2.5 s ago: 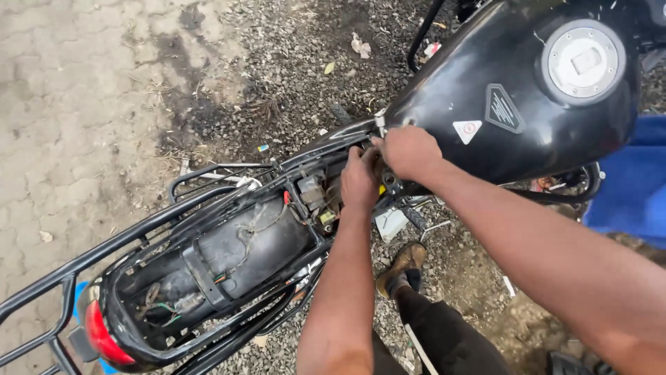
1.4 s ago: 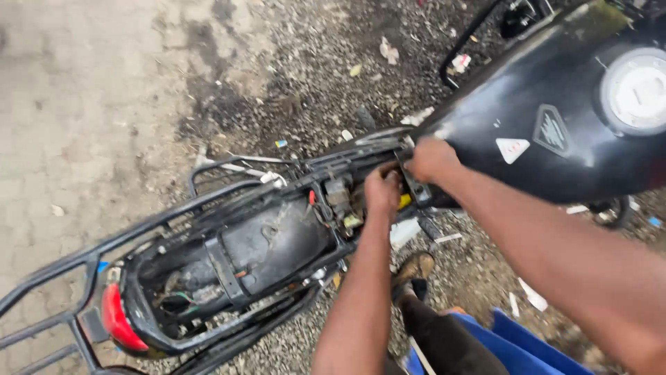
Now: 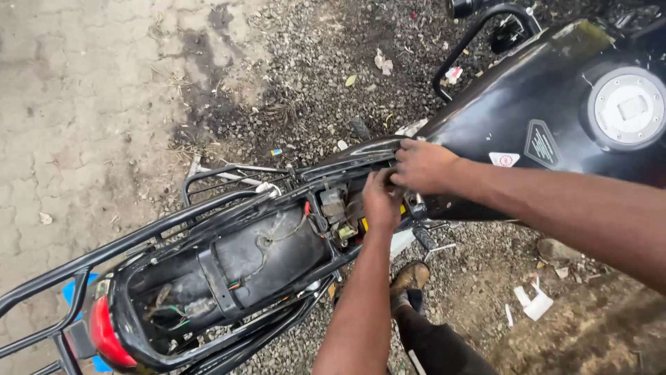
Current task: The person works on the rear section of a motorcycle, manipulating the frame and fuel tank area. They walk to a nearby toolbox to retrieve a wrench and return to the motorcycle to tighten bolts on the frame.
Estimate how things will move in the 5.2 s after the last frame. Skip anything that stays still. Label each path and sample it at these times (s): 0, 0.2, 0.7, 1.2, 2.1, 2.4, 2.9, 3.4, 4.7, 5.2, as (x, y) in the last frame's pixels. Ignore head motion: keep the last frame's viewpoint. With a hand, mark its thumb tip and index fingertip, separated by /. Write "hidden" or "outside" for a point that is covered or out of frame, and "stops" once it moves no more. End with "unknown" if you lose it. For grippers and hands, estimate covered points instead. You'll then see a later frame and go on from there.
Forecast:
small metal socket wrench: hidden (400, 179) (410, 191) (399, 165) (403, 167) (405, 167) (409, 191) (398, 163) (400, 158) (400, 158)
right hand: (403, 177)/(405, 179) (408, 173)/(414, 177) (406, 178)/(409, 178) (411, 175)/(413, 177) (408, 174)/(414, 181) (411, 174)/(415, 182) (408, 172)/(412, 179) (409, 176)/(413, 181) (413, 170)/(418, 180) (406, 177)/(408, 182)

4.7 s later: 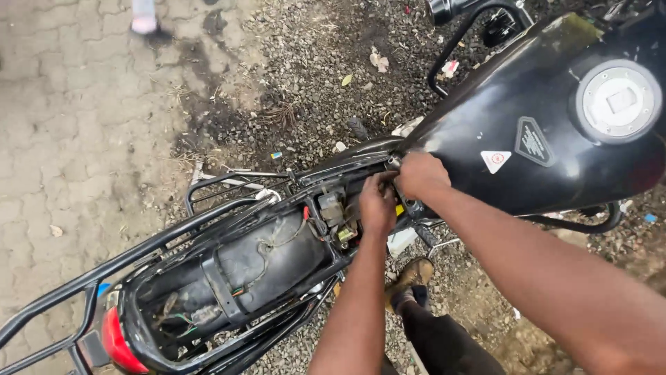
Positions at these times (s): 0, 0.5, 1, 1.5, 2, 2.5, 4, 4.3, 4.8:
small metal socket wrench: (395, 162) (396, 163) (396, 164) (398, 195) (396, 184) (410, 185) (391, 181) (392, 175) (397, 189)
left hand: (388, 187)/(393, 176) (394, 190)/(394, 179) (389, 193)/(386, 174) (344, 295)/(346, 282) (330, 298)/(330, 289) (322, 323)/(323, 312) outside/(294, 373) (293, 366)/(297, 361) outside
right hand: (409, 174)/(414, 183) (401, 181)/(404, 187) (407, 177)/(412, 177) (402, 184)/(404, 186) (407, 185)/(398, 182) (415, 204)/(415, 196) (405, 180)/(406, 185) (404, 183)/(409, 186) (406, 194)/(398, 188)

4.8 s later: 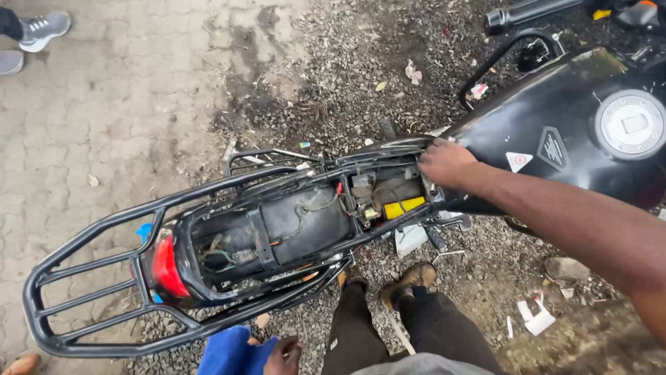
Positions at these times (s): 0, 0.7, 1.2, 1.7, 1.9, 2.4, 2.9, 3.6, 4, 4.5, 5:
small metal socket wrench: (426, 172) (428, 169) (428, 162) (429, 154) (425, 154) stops
left hand: (299, 341)/(297, 336) (308, 334)/(308, 329) (303, 348)/(302, 343) (314, 321)/(315, 317) (310, 324)/(309, 320) (306, 335)/(304, 332) (305, 336)/(306, 331) (308, 334)/(308, 330) (305, 332)/(306, 326) (313, 327)/(312, 322) (309, 336)/(308, 341)
right hand: (433, 177)/(426, 171) (423, 170)/(440, 165) (433, 176)/(432, 171) (431, 166)/(440, 169) (435, 168)/(440, 170) (428, 165)/(436, 172) (436, 166)/(440, 163) (434, 167)/(429, 167) (433, 171)/(430, 171) (439, 165)/(437, 168) (436, 166)/(439, 170)

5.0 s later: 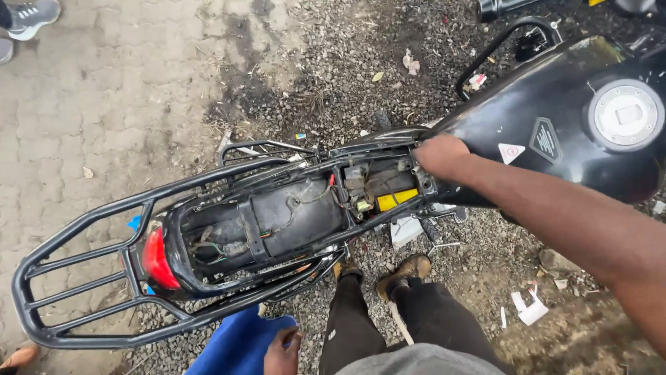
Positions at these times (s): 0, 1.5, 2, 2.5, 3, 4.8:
small metal socket wrench: (414, 154) (424, 170) (420, 159) (424, 152) (426, 159) (409, 165)
left hand: (298, 333)/(297, 338) (302, 355)/(303, 350) (298, 355)/(298, 351) (291, 339)/(291, 335) (295, 327)/(295, 322) unknown
right hand: (428, 163)/(431, 168) (425, 174)/(428, 165) (414, 170)/(424, 161) (415, 165)/(438, 162) (425, 160)/(429, 164) (424, 158)/(424, 165)

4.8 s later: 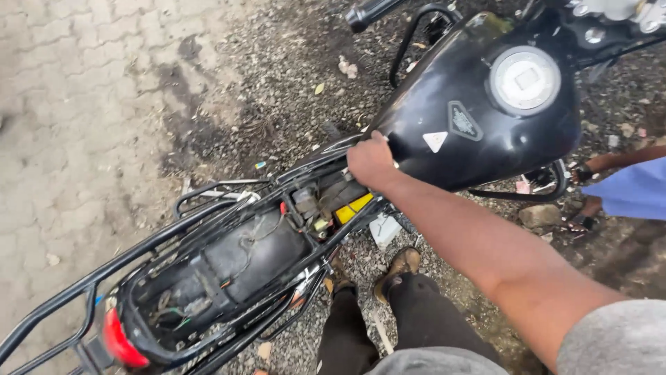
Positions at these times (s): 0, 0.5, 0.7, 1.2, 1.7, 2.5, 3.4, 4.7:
small metal socket wrench: (349, 172) (345, 166) (383, 204) (470, 290) (465, 294) (469, 301) (512, 341) (495, 314)
right hand: (360, 161)/(363, 168) (355, 159)/(356, 167) (364, 198)/(365, 198) (468, 293)/(473, 305) (451, 297)/(453, 302) (461, 304)/(468, 318) (496, 342)/(496, 354) (476, 314)/(488, 311)

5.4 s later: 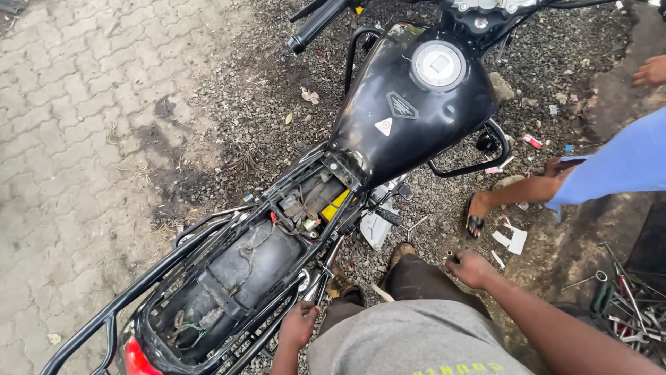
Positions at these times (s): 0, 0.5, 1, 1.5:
small metal socket wrench: (453, 258) (455, 265) (456, 266) (466, 260)
right hand: (446, 263)/(450, 272) (446, 267)/(454, 275) (448, 267)/(459, 279) (457, 264)/(471, 271)

